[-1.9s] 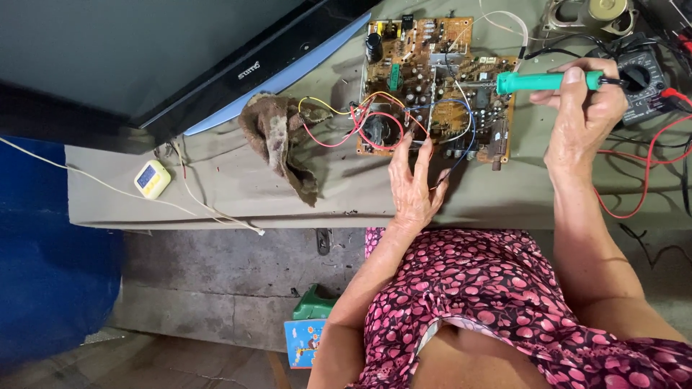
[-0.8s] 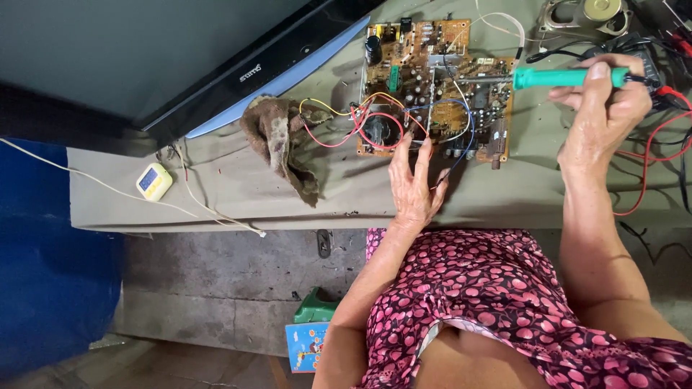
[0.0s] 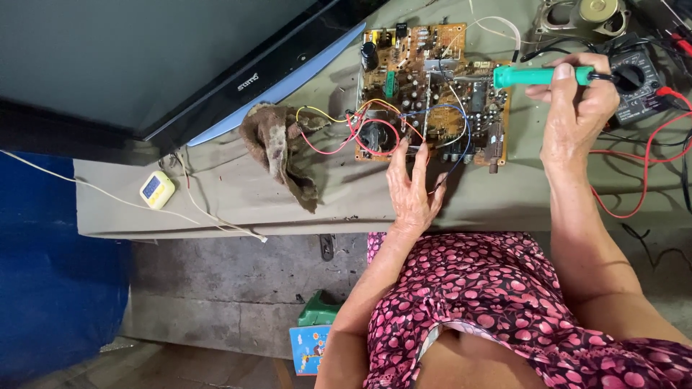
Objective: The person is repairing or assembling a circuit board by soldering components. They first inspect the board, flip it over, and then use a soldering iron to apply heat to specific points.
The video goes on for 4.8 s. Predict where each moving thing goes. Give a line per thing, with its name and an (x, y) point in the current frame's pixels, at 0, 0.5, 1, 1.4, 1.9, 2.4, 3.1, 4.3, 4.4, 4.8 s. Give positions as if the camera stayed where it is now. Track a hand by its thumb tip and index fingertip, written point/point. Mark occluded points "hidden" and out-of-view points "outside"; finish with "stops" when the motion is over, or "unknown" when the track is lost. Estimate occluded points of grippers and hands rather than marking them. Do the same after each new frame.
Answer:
green-handled soldering iron: (524, 77) (527, 72) (532, 72) (544, 86) (517, 93) (512, 97) (511, 99) (510, 98) (510, 98) (510, 90)
right hand: (567, 66)/(540, 82) (575, 57)/(554, 70) (584, 56)/(574, 62) (610, 61)/(592, 72) (564, 70)/(544, 94) (560, 74)/(537, 90) (559, 76)/(535, 89) (552, 70)/(538, 87) (554, 69)/(542, 83) (553, 56)/(536, 75)

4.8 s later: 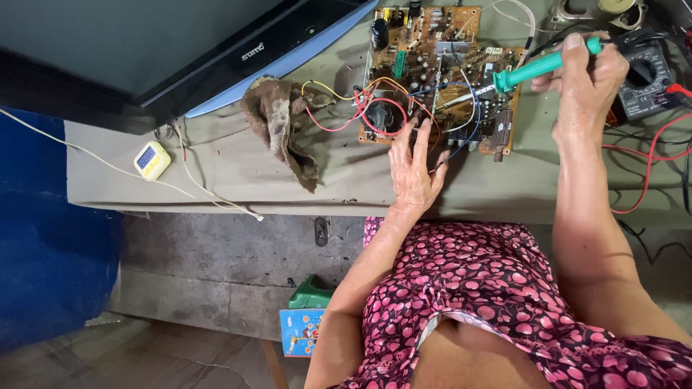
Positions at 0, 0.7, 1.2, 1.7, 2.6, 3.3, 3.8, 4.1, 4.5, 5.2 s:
green-handled soldering iron: (523, 73) (517, 54) (517, 50) (533, 46) (531, 60) (533, 79) (505, 111) (498, 108) (489, 111) (511, 91)
right hand: (571, 38)/(551, 58) (560, 8)/(556, 33) outside/(553, 29) (587, 5)/(571, 42) (586, 25)/(564, 46) (581, 69)/(574, 65) (526, 123)/(532, 105) (511, 122)/(520, 106) (499, 125)/(509, 106) (529, 99)/(535, 88)

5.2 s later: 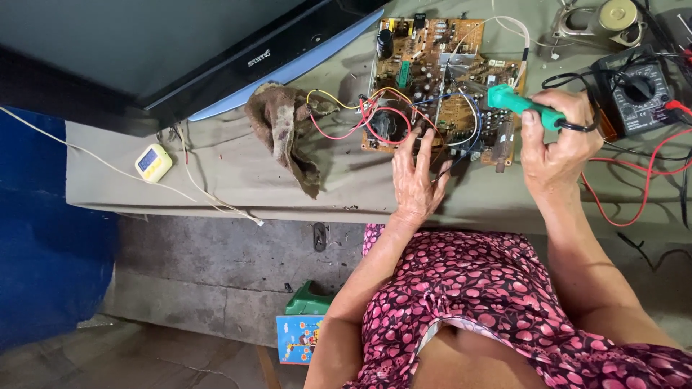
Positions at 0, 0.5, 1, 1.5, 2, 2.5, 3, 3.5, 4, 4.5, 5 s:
green-handled soldering iron: (515, 103) (511, 96) (513, 95) (564, 90) (488, 80) (462, 76) (464, 79) (475, 71) (470, 65) stops
left hand: (445, 161)/(429, 131) (445, 159)/(429, 131) (446, 160)/(429, 132) (446, 160)/(427, 132) (448, 162)/(429, 132) (446, 161)/(428, 132) (449, 162)/(431, 130) (452, 135)/(440, 100) (449, 129)/(443, 103) stops
right hand: (533, 111)/(538, 100) (530, 101)/(534, 92) (532, 96)/(536, 91) (612, 101)/(611, 84) (511, 78)/(514, 72) (475, 72)/(482, 67) (482, 72)/(488, 67) (493, 65)/(496, 61) (492, 57)/(491, 58) (500, 54)/(499, 56) (493, 47)/(492, 48)

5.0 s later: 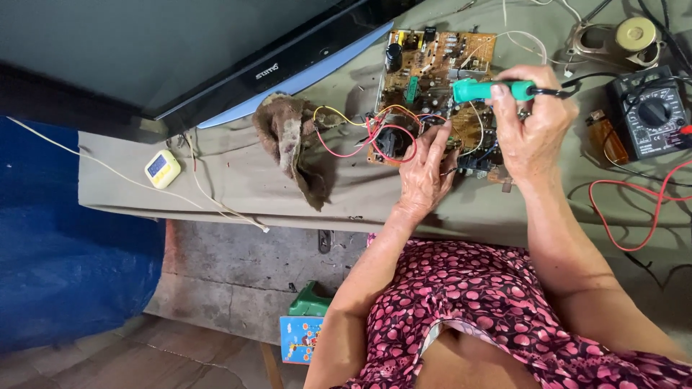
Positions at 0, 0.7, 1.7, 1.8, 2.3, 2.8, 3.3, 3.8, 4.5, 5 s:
green-handled soldering iron: (480, 91) (469, 93) (465, 99) (464, 100) (462, 101) (473, 93) (465, 87) (465, 86) (480, 71) (473, 71)
right hand: (502, 79)/(502, 78) (487, 77)/(490, 79) (476, 79)/(491, 81) (473, 81)/(488, 82) (470, 86)/(485, 83) (488, 74)/(501, 80) (475, 66)/(488, 69) (475, 63)/(489, 65) (499, 60)/(507, 63) (491, 60)/(495, 63)

